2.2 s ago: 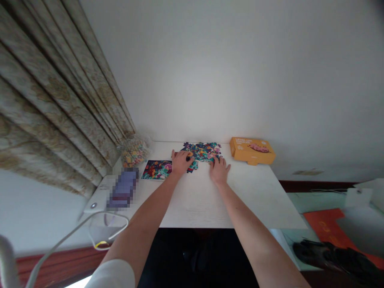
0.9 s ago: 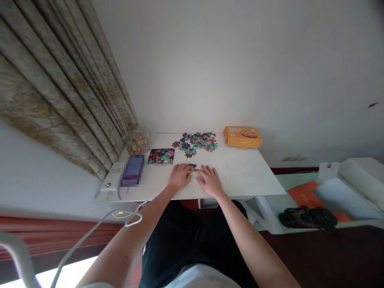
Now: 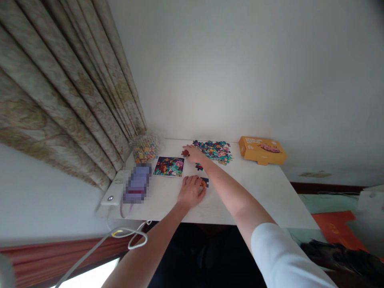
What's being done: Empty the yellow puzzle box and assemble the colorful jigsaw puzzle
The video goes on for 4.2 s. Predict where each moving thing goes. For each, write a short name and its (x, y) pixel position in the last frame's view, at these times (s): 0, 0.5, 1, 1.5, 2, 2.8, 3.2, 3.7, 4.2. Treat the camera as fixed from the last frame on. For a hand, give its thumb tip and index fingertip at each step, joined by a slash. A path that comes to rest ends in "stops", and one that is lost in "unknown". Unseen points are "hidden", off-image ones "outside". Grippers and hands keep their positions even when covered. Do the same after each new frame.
red-brown puzzle piece: (186, 153) (187, 151) (202, 181) (192, 194) stops
dark blue puzzle piece: hidden hidden hidden hidden (189, 152) (189, 149) (189, 149) (198, 161) (208, 190)
left hand: (204, 189)/(203, 181) (203, 188)/(203, 181) (204, 187)/(203, 173) (195, 197)/(195, 187) (190, 164)/(192, 157) (189, 154)/(187, 147) (191, 153)/(188, 150) (200, 163)/(201, 160) (209, 193)/(210, 180)
right hand: (187, 157)/(183, 148) (185, 151)/(186, 151) (201, 178)/(201, 174) (208, 186)/(206, 180) (214, 183)/(207, 176) (211, 183)/(206, 176) (211, 182)/(206, 177) (213, 180)/(208, 175) (213, 182)/(208, 178)

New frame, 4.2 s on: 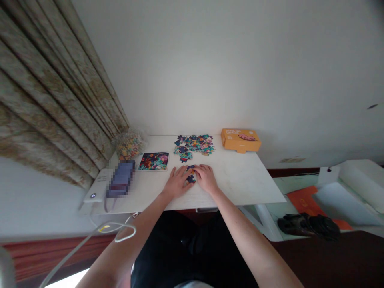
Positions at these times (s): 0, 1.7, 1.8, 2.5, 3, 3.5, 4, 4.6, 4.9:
orange and teal puzzle piece: hidden (201, 135) (202, 137) (204, 136) (197, 172) (195, 175) stops
blue patterned puzzle piece: hidden hidden hidden hidden hidden hidden hidden (184, 140) (182, 156)
left hand: (192, 182)/(193, 170) (192, 183)/(193, 175) (192, 183)/(193, 175) (191, 182)/(192, 175) (185, 175)/(185, 175) (193, 149)/(189, 144) (191, 149)/(190, 143) (186, 143)/(187, 139) (184, 158)/(186, 154)
right hand: (197, 173)/(191, 170) (203, 143)/(202, 137) (202, 144)/(203, 138) (201, 142)/(204, 138) (192, 174)/(195, 167) (187, 179)/(189, 169) (186, 178)/(190, 169) (186, 178)/(190, 169) (195, 169)/(194, 166)

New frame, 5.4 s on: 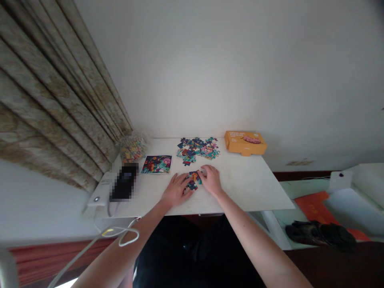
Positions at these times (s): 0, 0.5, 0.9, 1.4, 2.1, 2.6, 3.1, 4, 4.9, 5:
dark red puzzle piece: hidden (185, 151) (193, 146) (194, 163) (198, 175) stops
orange multicolored puzzle piece: hidden hidden hidden hidden hidden hidden (180, 141) (186, 142) (189, 183) (188, 183)
left hand: (190, 189)/(192, 178) (189, 186)/(189, 178) (189, 185)/(189, 178) (185, 181)/(187, 177) (191, 148)/(193, 146) (192, 144)/(188, 140) (193, 146)/(190, 139) (188, 148)/(188, 142) (186, 187)/(189, 175) (185, 189)/(187, 176)
right hand: (199, 170)/(199, 168) (182, 155)/(182, 147) (187, 147)/(190, 144) (189, 167)/(190, 159) (196, 178)/(197, 171) (195, 178)/(197, 171) (195, 178)/(198, 171) (195, 179)/(198, 171) (203, 172)/(201, 170) (203, 172)/(202, 170)

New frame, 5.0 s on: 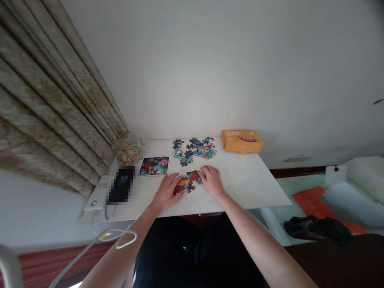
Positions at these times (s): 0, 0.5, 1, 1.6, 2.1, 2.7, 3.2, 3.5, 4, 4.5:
orange and teal puzzle piece: (199, 181) (199, 181) (199, 181) (199, 181) (199, 181) (199, 181) (199, 181) (204, 184) (208, 181) (212, 178)
dark red puzzle piece: (194, 176) (194, 176) (194, 176) (194, 176) (194, 176) (194, 176) (194, 176) (196, 176) (201, 172) (206, 171)
dark teal puzzle piece: hidden hidden hidden hidden hidden (193, 145) (214, 178) (227, 189) stops
left hand: (183, 190)/(185, 177) (184, 189)/(184, 178) (185, 190)/(184, 181) (185, 190)/(184, 181) (185, 189)/(184, 181) (184, 189)/(184, 180) (184, 189)/(185, 180) (184, 188)/(186, 181) (179, 184)/(180, 178) (177, 182)/(177, 177)
right hand: (200, 172)/(199, 170) (194, 150)/(187, 146) (191, 150)/(189, 145) (198, 157)/(194, 152) (195, 156)/(195, 152) (196, 149)/(199, 149) (216, 173)/(217, 171) (201, 184)/(202, 176) (203, 176)/(204, 169) (207, 175)/(212, 170)

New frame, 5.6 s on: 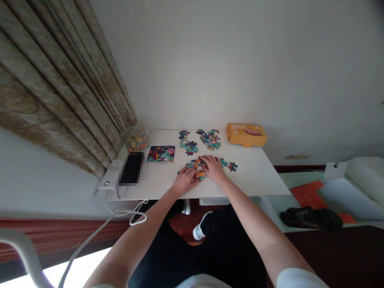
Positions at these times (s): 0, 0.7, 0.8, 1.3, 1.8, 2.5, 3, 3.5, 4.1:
orange and purple puzzle piece: (202, 164) (211, 156) (211, 154) (214, 153) (209, 163) (202, 171) stops
left hand: (197, 179)/(199, 175) (206, 182)/(203, 179) (208, 182)/(204, 177) (195, 174)/(196, 167) (203, 185)/(206, 184) (201, 184)/(203, 184) (200, 185)/(203, 184) (188, 177)/(191, 175) (192, 176)/(192, 168)
right hand: (203, 164)/(200, 157) (212, 160)/(210, 152) (212, 158)/(209, 153) (213, 151)/(215, 151) (208, 160)/(208, 158) (202, 167)/(200, 163) (201, 168)/(200, 165) (200, 179)/(200, 173) (203, 175)/(203, 167)

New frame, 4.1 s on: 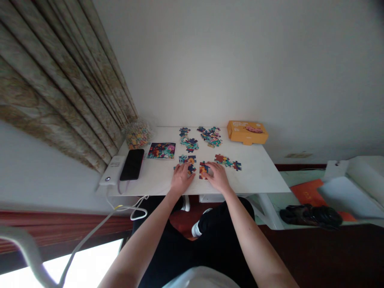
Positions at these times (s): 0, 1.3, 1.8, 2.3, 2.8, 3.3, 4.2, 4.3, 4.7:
dark blue puzzle piece: (191, 169) (192, 170) (202, 171) (205, 168) (201, 163) stops
left hand: (192, 173)/(192, 165) (190, 174)/(192, 171) (201, 178)/(204, 173) (198, 175)/(202, 170) (203, 183)/(203, 177) (203, 183)/(203, 177) (202, 183)/(203, 176) (202, 183)/(203, 174) (202, 183)/(204, 173)
right hand: (203, 172)/(203, 164) (206, 169)/(206, 171) (204, 171)/(202, 167) (205, 165)/(203, 164) (200, 159)/(199, 158) (201, 160)/(200, 160) (202, 164)/(198, 163) stops

